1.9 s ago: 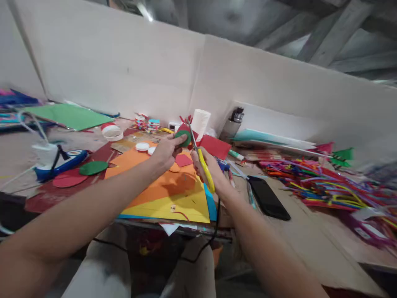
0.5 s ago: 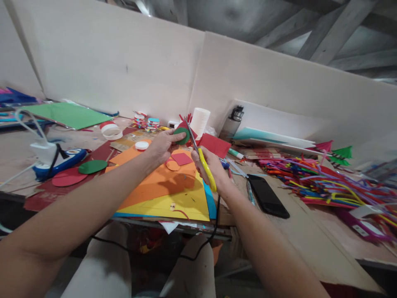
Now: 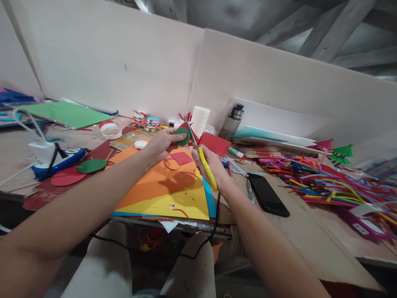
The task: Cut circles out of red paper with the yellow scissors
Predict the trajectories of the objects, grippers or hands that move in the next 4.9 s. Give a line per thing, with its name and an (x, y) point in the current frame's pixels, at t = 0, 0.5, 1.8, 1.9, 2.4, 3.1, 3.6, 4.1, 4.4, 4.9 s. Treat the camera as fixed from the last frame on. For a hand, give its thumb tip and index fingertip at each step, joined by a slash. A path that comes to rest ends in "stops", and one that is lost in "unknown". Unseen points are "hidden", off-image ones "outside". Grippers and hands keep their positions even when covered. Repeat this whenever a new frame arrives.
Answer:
yellow-handled scissors: (201, 155) (201, 157) (197, 159) (197, 159) (210, 150) (218, 149) (200, 156) stops
small green paper circle: (182, 136) (180, 136) (173, 138) (173, 138) (172, 134) (195, 151) (173, 131) (172, 127) (171, 128) (182, 136)
small trimmed red paper piece: (189, 130) (188, 133) (182, 136) (182, 136) (180, 132) (197, 160) (180, 129) (179, 128) (179, 127) (188, 134)
left hand: (190, 135)/(186, 133) (187, 135)/(184, 134) (178, 140)/(177, 136) (178, 141)/(177, 137) (177, 133)/(176, 132) (200, 154)/(197, 153) (178, 127)/(175, 127) (177, 124)/(173, 123) (176, 124)/(172, 124) (187, 134)/(184, 133)
right hand: (191, 151)/(198, 160) (189, 154)/(196, 161) (186, 158)/(192, 165) (185, 159)/(192, 165) (193, 152)/(199, 146) (200, 147)/(210, 142) (189, 155)/(195, 160) (189, 155)/(195, 163) (190, 156)/(195, 164) (192, 151)/(197, 162)

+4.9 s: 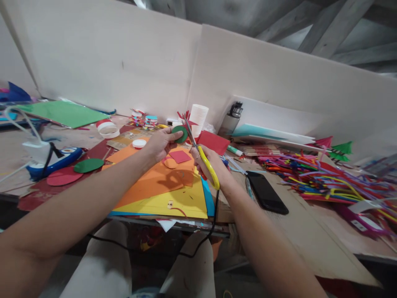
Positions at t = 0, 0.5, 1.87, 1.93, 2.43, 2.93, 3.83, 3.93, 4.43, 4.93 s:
yellow-handled scissors: (201, 153) (200, 153) (199, 154) (199, 154) (198, 154) (198, 154) (197, 157) (197, 157) (196, 158) (194, 159)
small green paper circle: (179, 134) (181, 136) (182, 136) (182, 136) (182, 136) (182, 137) (177, 136) (176, 136) (174, 137) (171, 139)
small trimmed red paper piece: (186, 132) (187, 130) (187, 130) (187, 130) (186, 130) (186, 130) (184, 139) (184, 139) (182, 142) (180, 145)
left hand: (185, 132)/(182, 131) (186, 134)/(184, 132) (187, 136)/(185, 134) (188, 136)/(185, 134) (186, 136)/(184, 133) (186, 135)/(183, 133) (182, 138)/(181, 135) (182, 138)/(181, 135) (177, 139)/(177, 137) (175, 142)/(175, 138)

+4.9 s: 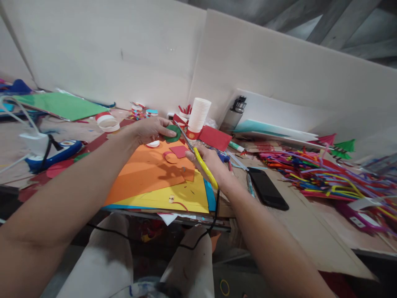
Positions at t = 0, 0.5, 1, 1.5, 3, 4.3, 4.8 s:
yellow-handled scissors: (197, 154) (196, 156) (200, 154) (187, 172) (171, 181) stops
small green paper circle: (173, 133) (171, 135) (168, 130) (163, 124) (166, 144) (166, 130) (174, 126)
small trimmed red paper piece: (182, 139) (179, 145) (178, 153) (178, 153) (194, 185) hidden hidden
rectangular red paper piece: (179, 151) (179, 151) (179, 151) (179, 151) (179, 151) (185, 149) (185, 132)
left hand: (177, 136)/(176, 132) (174, 137)/(173, 135) (172, 133)/(172, 131) (169, 127)/(165, 125) (170, 149)/(168, 145) (168, 129)/(167, 129) (174, 126)/(172, 127)
right hand: (184, 153)/(194, 160) (182, 155)/(193, 162) (188, 149)/(194, 159) (179, 177)/(185, 170) (201, 203)/(201, 207) (186, 145)/(190, 148) (192, 131)/(194, 137)

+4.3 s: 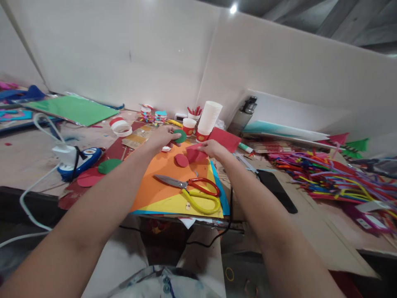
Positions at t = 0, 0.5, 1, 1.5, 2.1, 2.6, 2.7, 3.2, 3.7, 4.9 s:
yellow-handled scissors: (187, 187) (187, 187) (187, 187) (187, 187) (187, 187) (187, 187) (187, 187) (187, 187) (187, 187) (202, 144)
small green paper circle: (179, 137) (187, 134) (194, 139) (194, 139) (196, 139) (196, 140) (196, 139) (191, 135) (172, 123) (172, 116)
rectangular red paper piece: (197, 153) (198, 138) (197, 140) (197, 140) (198, 139) (197, 138) (197, 138) (192, 136) (174, 124) (174, 118)
left hand: (181, 136)/(180, 135) (188, 134)/(185, 134) (194, 138)/(188, 137) (196, 138)/(189, 137) (195, 138)/(188, 136) (201, 141)/(198, 140) (201, 140)/(198, 140) (196, 136)/(193, 135) (176, 121)/(170, 121) (173, 115)/(170, 115)
right hand: (197, 149)/(201, 152) (204, 137)/(206, 143) (201, 136)/(205, 144) (201, 136)/(203, 144) (199, 140)/(199, 141) (200, 140)/(198, 139) (200, 140)/(199, 140) (199, 138)/(200, 144) (193, 184)/(193, 176) (191, 145)/(193, 136)

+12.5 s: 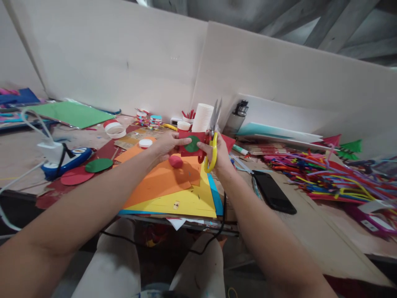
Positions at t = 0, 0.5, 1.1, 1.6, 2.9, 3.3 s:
yellow-handled scissors: (214, 137) (208, 137) (196, 147) (191, 151) (196, 146) (196, 146)
small green paper circle: (192, 144) (189, 141) (168, 121) (164, 119) (180, 128) (180, 127)
rectangular red paper piece: (193, 143) (187, 140) (168, 121) (164, 118) (178, 126) (179, 126)
left hand: (194, 140)/(193, 139) (191, 139)/(189, 135) (170, 118)/(165, 117) (165, 115)/(162, 117) (181, 125)/(178, 124) (182, 125)/(178, 123)
right hand: (196, 142)/(206, 135) (193, 140)/(202, 134) (184, 146)/(185, 145) (179, 151)/(185, 157) (185, 145)/(187, 147) (185, 145)/(189, 149)

